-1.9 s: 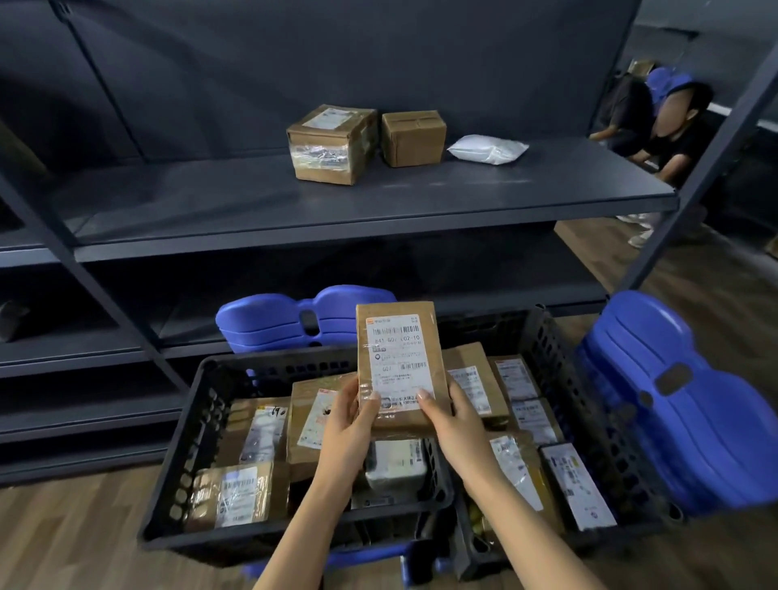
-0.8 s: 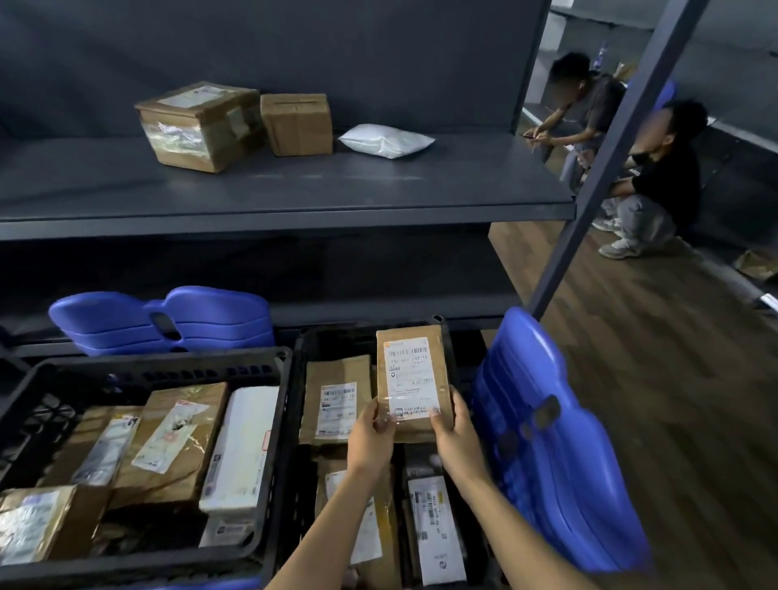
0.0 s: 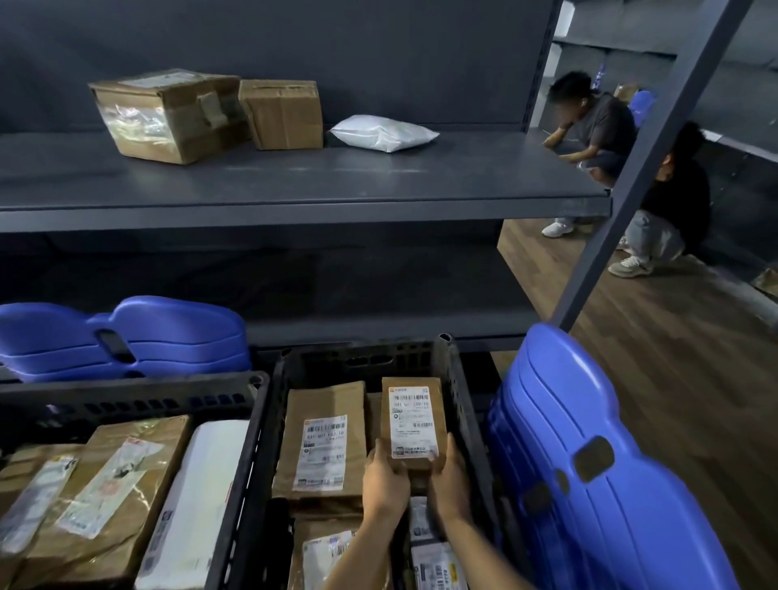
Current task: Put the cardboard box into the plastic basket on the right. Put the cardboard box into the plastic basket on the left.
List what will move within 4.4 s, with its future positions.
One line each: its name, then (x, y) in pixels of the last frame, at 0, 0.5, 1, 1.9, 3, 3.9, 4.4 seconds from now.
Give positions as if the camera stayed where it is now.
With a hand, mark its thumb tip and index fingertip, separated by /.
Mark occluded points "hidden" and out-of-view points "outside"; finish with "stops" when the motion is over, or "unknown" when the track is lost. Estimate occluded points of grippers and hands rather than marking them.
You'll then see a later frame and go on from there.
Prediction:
left hand: (395, 464)/(379, 436) (410, 455)/(381, 421) (400, 463)/(393, 411) (386, 436)/(370, 383) outside (77, 94)/(78, 97) (116, 79)/(123, 93)
right hand: (430, 451)/(451, 431) (434, 438)/(445, 417) (410, 473)/(433, 427) (412, 426)/(412, 379) (60, 165)/(114, 140) (129, 74)/(182, 103) (143, 83)/(177, 104)

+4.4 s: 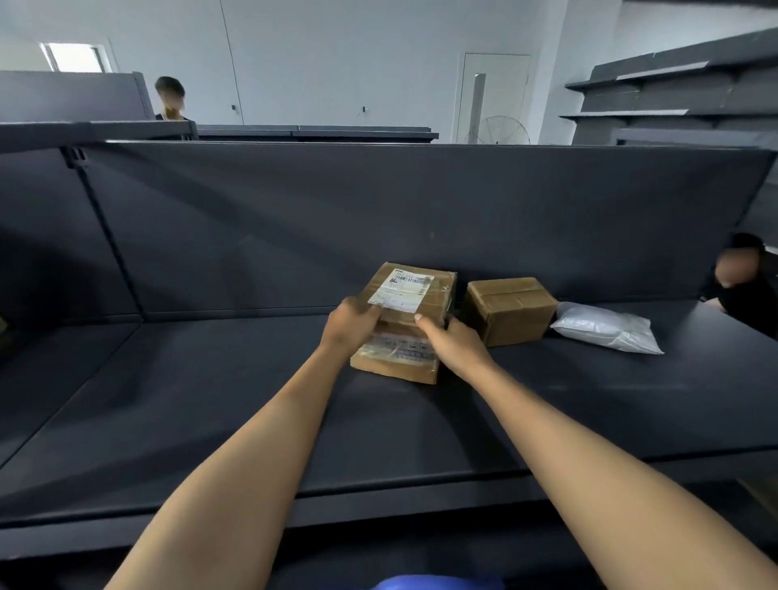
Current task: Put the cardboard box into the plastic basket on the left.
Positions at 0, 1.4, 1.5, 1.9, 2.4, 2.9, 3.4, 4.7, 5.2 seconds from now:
large taped cardboard box: (405, 321) outside outside outside outside outside outside outside outside
left hand: (379, 305)/(379, 314) outside unknown

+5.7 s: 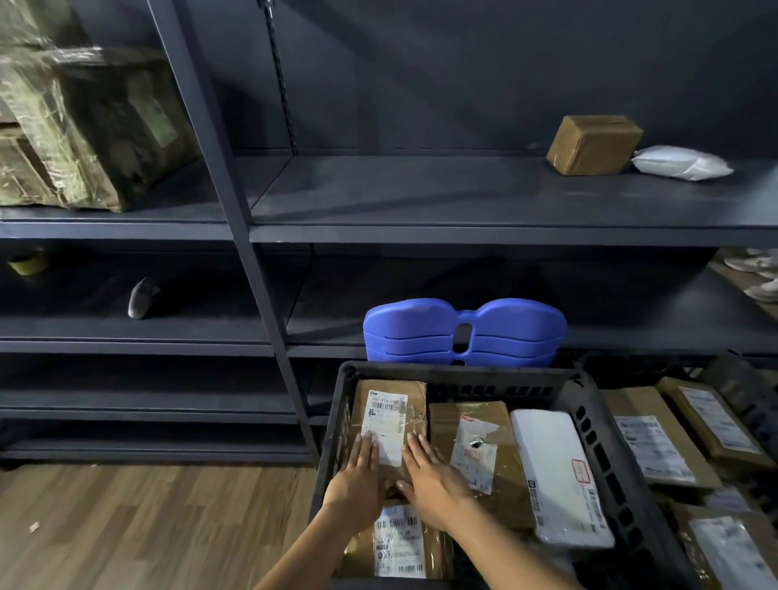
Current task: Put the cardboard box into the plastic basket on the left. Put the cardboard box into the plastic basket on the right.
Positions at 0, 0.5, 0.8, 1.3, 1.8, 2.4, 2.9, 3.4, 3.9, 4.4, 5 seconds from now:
small brown cardboard box: (593, 145) (593, 145) (593, 145) (593, 145) (593, 145) (598, 143) (625, 135) (704, 175) (762, 325) outside outside
left hand: (380, 476)/(368, 435) (420, 397)/(406, 358) (485, 292)/(472, 261) (648, 172)/(614, 171) (627, 123)/(604, 106) (594, 148)/(576, 107) (617, 146)/(602, 93) (694, 193)/(672, 116) (770, 310)/(649, 298) (730, 324)/(715, 334) (770, 366)/(703, 360)
right hand: (401, 474)/(405, 437) (450, 397)/(453, 359) (551, 302)/(554, 263) (706, 173)/(703, 139) (665, 128)/(670, 99) (610, 153)/(615, 102) (636, 151)/(644, 95) (708, 204)/(722, 120) outside outside outside

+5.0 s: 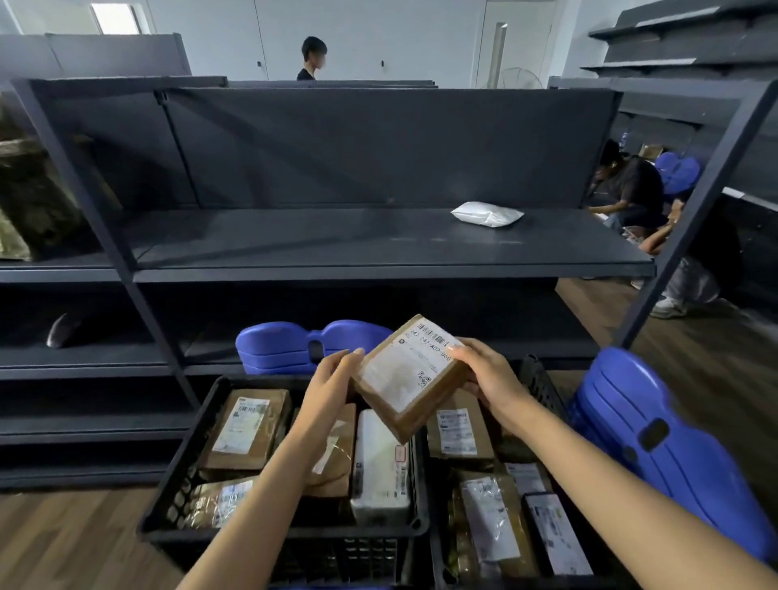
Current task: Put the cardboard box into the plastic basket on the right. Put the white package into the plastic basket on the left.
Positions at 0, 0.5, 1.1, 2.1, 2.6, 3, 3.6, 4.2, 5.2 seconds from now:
small brown cardboard box: (411, 375) (413, 357) (506, 401) (585, 508) (574, 521) (576, 524) stops
left hand: (362, 351)/(361, 352) (397, 362)/(398, 363) (485, 406)/(463, 390) (575, 527)/(547, 484) (572, 545)/(549, 505) (570, 546)/(549, 497) (536, 366)/(515, 345) (486, 240)/(476, 219) (484, 218)/(487, 195)
right hand: (446, 348)/(440, 345) (440, 337)/(449, 330) (528, 400)/(535, 384) (608, 536)/(604, 483) (595, 547)/(581, 512) (594, 538)/(581, 499) (594, 337)/(589, 312) (527, 236)/(535, 216) (508, 217)/(501, 200)

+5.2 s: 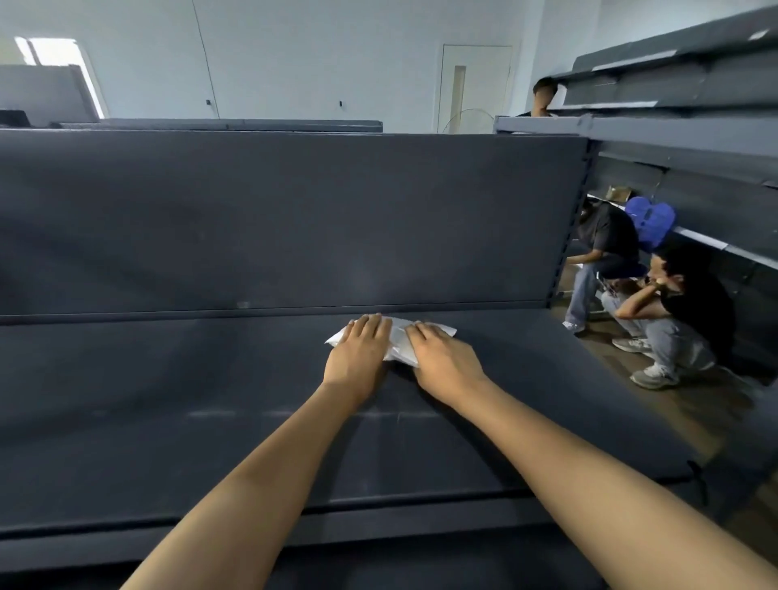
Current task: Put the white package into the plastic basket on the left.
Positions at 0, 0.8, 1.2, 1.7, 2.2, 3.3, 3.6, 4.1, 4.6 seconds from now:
white plastic mailer package: (396, 338) (392, 442) outside hidden hidden hidden outside outside outside
left hand: (381, 351)/(385, 309) (338, 476)/(351, 399) outside unknown
right hand: (418, 354)/(408, 319) (422, 468)/(411, 384) outside unknown

